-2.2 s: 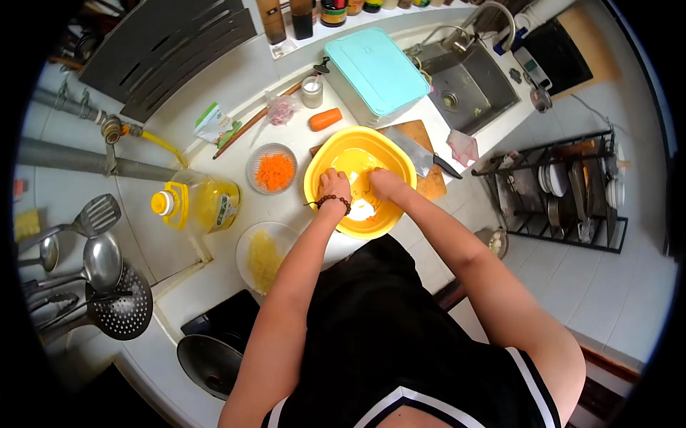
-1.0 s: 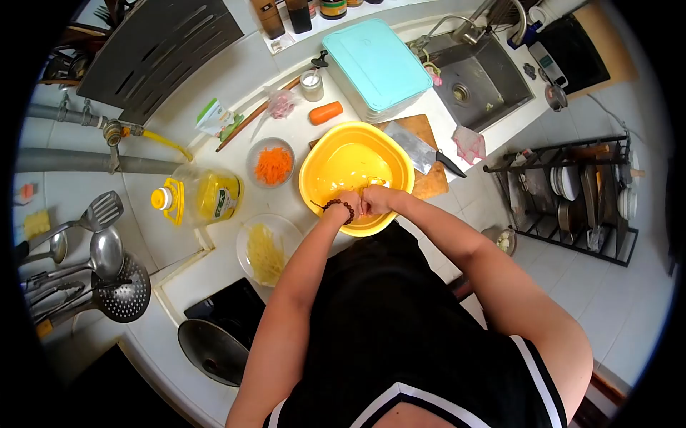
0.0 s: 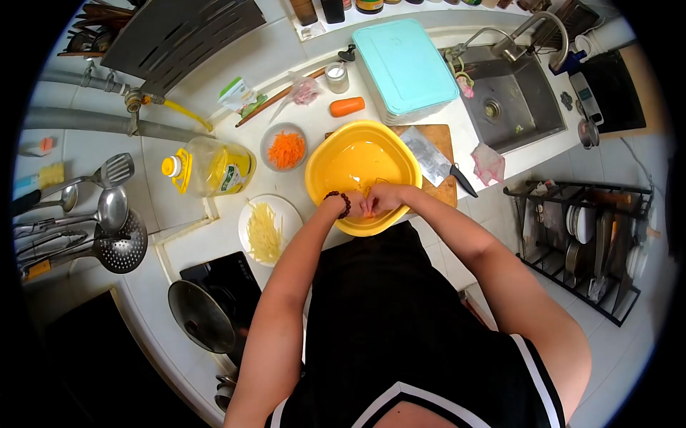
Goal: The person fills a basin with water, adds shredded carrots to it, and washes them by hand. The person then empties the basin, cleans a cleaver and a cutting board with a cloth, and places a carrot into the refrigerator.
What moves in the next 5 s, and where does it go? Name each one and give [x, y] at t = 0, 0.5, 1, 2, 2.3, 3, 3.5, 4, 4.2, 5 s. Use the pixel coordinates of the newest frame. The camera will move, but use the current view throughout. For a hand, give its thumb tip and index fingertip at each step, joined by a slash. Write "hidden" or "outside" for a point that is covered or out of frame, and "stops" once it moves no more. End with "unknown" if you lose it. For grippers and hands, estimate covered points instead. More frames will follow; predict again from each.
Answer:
left hand: [361, 212]/[362, 211] [364, 217]/[365, 211] [344, 185]/[343, 182] [273, 148]/[270, 143] [276, 147]/[272, 138] [342, 207]/[345, 203] [342, 201]/[345, 196] [324, 190]/[324, 188] [311, 190]/[308, 186] [328, 194]/[331, 187]
right hand: [374, 213]/[368, 210] [376, 216]/[369, 213] [353, 181]/[352, 180] [323, 129]/[315, 123] [376, 153]/[374, 146] [364, 212]/[363, 211] [358, 218]/[357, 216] [334, 160]/[333, 161] [279, 135]/[278, 133] [415, 176]/[422, 164]

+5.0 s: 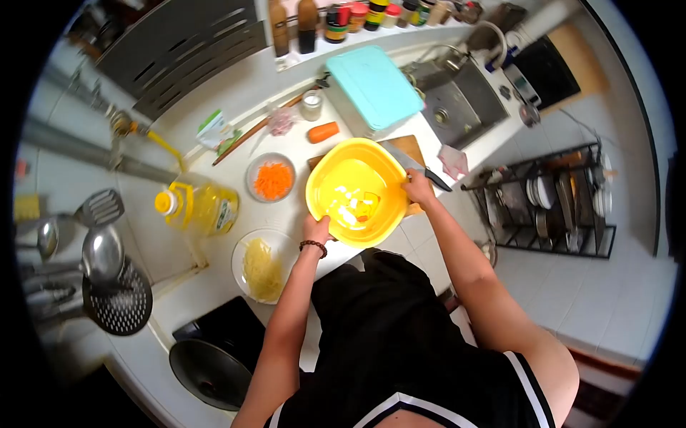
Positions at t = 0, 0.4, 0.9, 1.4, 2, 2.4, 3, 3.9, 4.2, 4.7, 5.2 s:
yellow plastic basin: [358, 193] [393, 179] [470, 184] [510, 169] [519, 111] [496, 94] [482, 94] [483, 89] [487, 87] stops
left hand: [327, 214]/[326, 208] [347, 192]/[346, 184] [437, 178]/[433, 171] [492, 174]/[484, 170] [505, 128]/[498, 124] [493, 114]/[484, 109] [488, 116]/[483, 119] [489, 111]/[491, 113] [493, 109]/[494, 111] [495, 108]/[494, 115] [497, 104]/[492, 110]
right hand: [401, 182]/[404, 171] [441, 185]/[446, 181] [502, 205]/[497, 196] [526, 195]/[523, 188] [533, 134]/[531, 129] [511, 108]/[508, 101] [497, 92]/[490, 87] [494, 79]/[491, 80] [495, 77]/[494, 79] [494, 75]/[491, 73] [497, 79]/[491, 68]

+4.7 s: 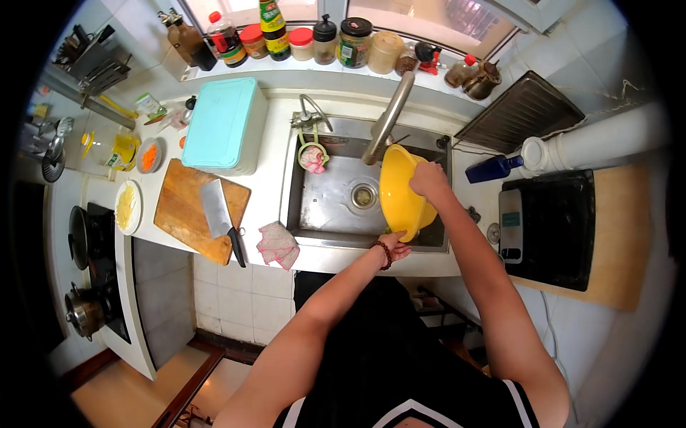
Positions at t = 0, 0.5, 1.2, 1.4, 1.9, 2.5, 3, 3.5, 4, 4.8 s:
yellow plastic basin: [405, 193] [406, 191] [399, 191] [399, 196] [397, 304] outside outside outside outside outside
left hand: [406, 228]/[403, 235] [409, 224]/[405, 227] [367, 234]/[367, 237] [351, 235]/[350, 238] [340, 280]/[351, 272] outside outside outside outside [206, 274]/[207, 272]
right hand: [416, 179]/[421, 174] [415, 187]/[419, 166] [423, 194]/[423, 169] [431, 211]/[432, 199] [406, 355]/[415, 346] unknown

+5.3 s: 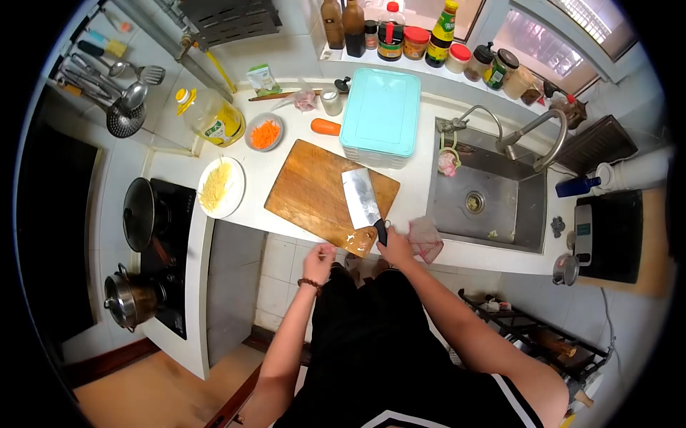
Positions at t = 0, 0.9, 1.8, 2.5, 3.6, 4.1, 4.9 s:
black-handled cleaver: [362, 201] [416, 193] [492, 211] [498, 198] [498, 187] [497, 184] [501, 208]
pink and white dishcloth: [424, 240] [425, 239] [483, 194] [508, 180] [491, 193] [490, 190] [511, 181]
left hand: [333, 247]/[332, 245] [408, 233]/[410, 234] [494, 230]/[483, 227] [497, 225]/[485, 219] [484, 204]/[488, 212] [484, 208]/[485, 214] [489, 224]/[488, 232]
right hand: [377, 240]/[389, 232] [434, 253]/[446, 238] [498, 192]/[495, 189] [522, 178]/[521, 170] [505, 199]/[502, 193] [505, 197]/[505, 190] [521, 182]/[521, 175]

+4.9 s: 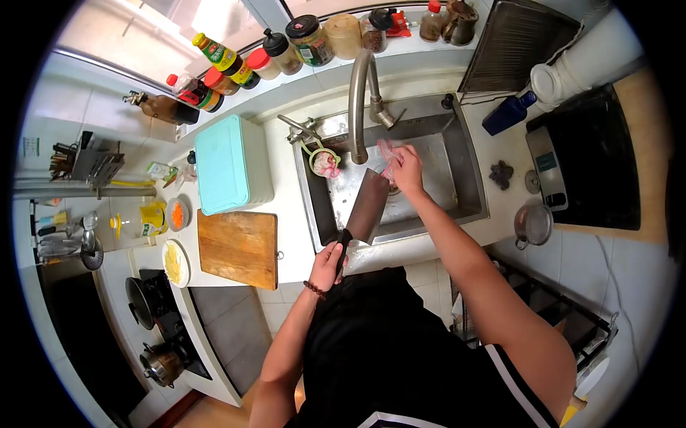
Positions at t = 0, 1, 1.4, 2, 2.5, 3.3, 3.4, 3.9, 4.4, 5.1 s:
black-handled cleaver: [367, 208] [347, 203] [346, 203] [337, 199] [342, 202] [325, 196] [323, 207] [322, 214] [297, 212] [203, 266]
pink and white dishcloth: [388, 158] [392, 164] [383, 166] [378, 174] [380, 166] [328, 212] [348, 187] [359, 172] [375, 192] [208, 260]
left hand: [339, 242]/[347, 247] [325, 240]/[338, 241] [321, 238]/[335, 240] [333, 237]/[325, 228] [329, 246]/[324, 234] [315, 243]/[318, 242] [308, 242]/[320, 243] [306, 247]/[318, 249] [292, 255]/[297, 257] [202, 277]/[198, 264]
right hand: [392, 160]/[386, 152] [395, 172]/[392, 163] [389, 167]/[385, 160] [381, 171]/[376, 161] [385, 169]/[372, 163] [343, 208]/[330, 206] [362, 188]/[353, 184] [361, 180]/[352, 171] [384, 189]/[380, 187] [205, 253]/[189, 248]

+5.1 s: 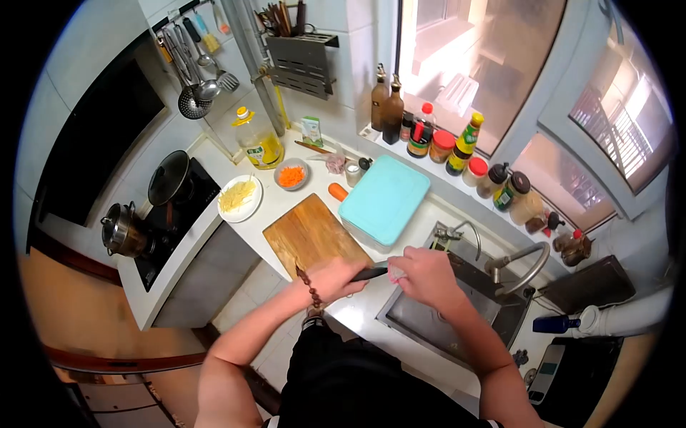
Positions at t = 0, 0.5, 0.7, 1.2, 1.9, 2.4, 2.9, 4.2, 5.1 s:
black-handled cleaver: [375, 272] [256, 55] [256, 4] [271, 5] [280, 12] [305, 26] hidden hidden hidden
pink and white dishcloth: [396, 276] [286, 47] outside outside [300, 5] [308, 98] [328, 258] [340, 309] [441, 361]
wooden cutting board: [313, 239] [313, 239] [313, 239] [313, 239] [313, 239] [313, 239] [313, 239] [319, 255] [331, 311]
left hand: [358, 276]/[360, 262] [234, 25]/[234, 15] outside outside outside [304, 18]/[307, 11] [271, 116]/[273, 114] [324, 305]/[327, 317] [300, 340]/[307, 333]
right hand: [396, 269]/[388, 252] [285, 41]/[281, 32] outside outside [297, 2]/outside [319, 78]/[317, 84] [335, 254]/[341, 249] [341, 293]/[340, 291] [444, 347]/[439, 346]

